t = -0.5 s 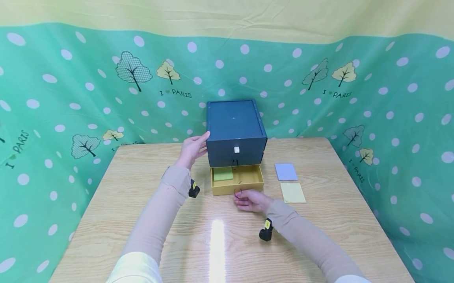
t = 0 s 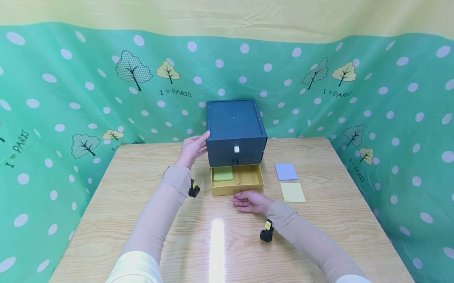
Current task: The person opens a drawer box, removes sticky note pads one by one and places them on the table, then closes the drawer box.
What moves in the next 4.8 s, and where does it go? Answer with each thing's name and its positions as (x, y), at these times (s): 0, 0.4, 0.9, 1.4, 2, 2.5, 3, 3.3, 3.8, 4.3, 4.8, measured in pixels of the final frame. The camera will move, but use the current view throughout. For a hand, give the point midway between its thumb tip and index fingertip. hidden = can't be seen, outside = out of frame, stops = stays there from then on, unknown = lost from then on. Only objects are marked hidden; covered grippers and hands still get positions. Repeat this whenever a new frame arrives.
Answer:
yellow drawer: (237, 179) (237, 180) (238, 181) (238, 181) (238, 183) (239, 185) (239, 186) (239, 186) (239, 188) stops
right hand: (232, 199) (232, 200) (232, 202) (233, 203) (233, 206) (233, 209) (234, 212) (235, 215) (236, 218) (235, 226) (236, 228)

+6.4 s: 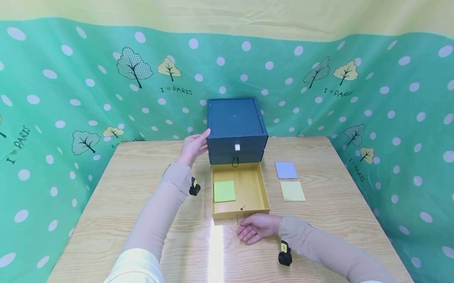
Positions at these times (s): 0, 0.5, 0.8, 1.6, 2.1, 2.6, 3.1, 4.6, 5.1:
right hand: (236, 231) (236, 234) (236, 234) (233, 218) (229, 191) (226, 180) (232, 179) (231, 185) (228, 186)

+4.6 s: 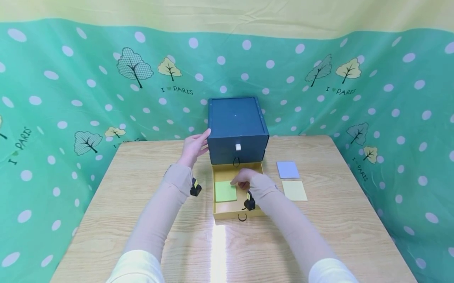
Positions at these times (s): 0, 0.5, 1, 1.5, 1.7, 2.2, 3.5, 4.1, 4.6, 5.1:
green sticky note pad: (226, 191) (225, 191) (224, 192) (224, 191) (224, 190) (223, 190) (224, 188) (227, 187) (232, 188) (241, 190)
right hand: (232, 185) (229, 185) (228, 186) (228, 187) (228, 188) (229, 188) (230, 183) (234, 183) (238, 184) (247, 186)

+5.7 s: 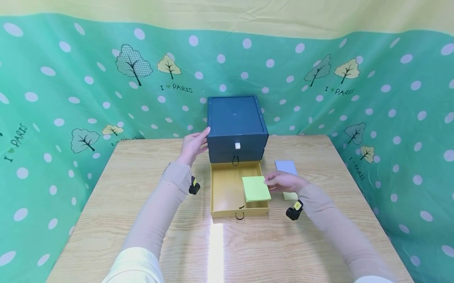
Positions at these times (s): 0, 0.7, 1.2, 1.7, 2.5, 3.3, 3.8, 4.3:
green sticky note pad: (256, 189) (274, 196) (285, 209) (292, 216) (298, 215) stops
right hand: (262, 185) (280, 192) (293, 205) (300, 211) (304, 213) (308, 213) stops

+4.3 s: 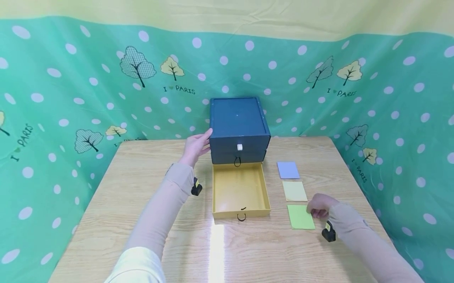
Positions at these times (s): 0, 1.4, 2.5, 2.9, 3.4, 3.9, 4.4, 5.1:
right hand: (311, 216) (294, 196) (267, 195) (259, 200) (246, 214) (242, 227) (242, 231) (237, 231)

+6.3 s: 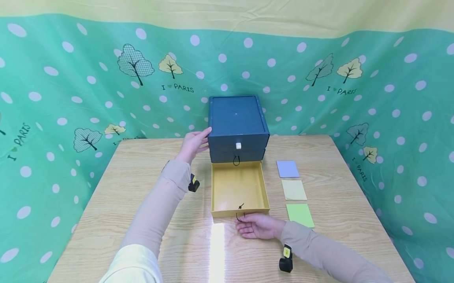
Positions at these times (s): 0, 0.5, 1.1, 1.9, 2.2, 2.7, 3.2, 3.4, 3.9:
right hand: (235, 223) (235, 225) (236, 225) (236, 223) (236, 221) (236, 214) (238, 210) stops

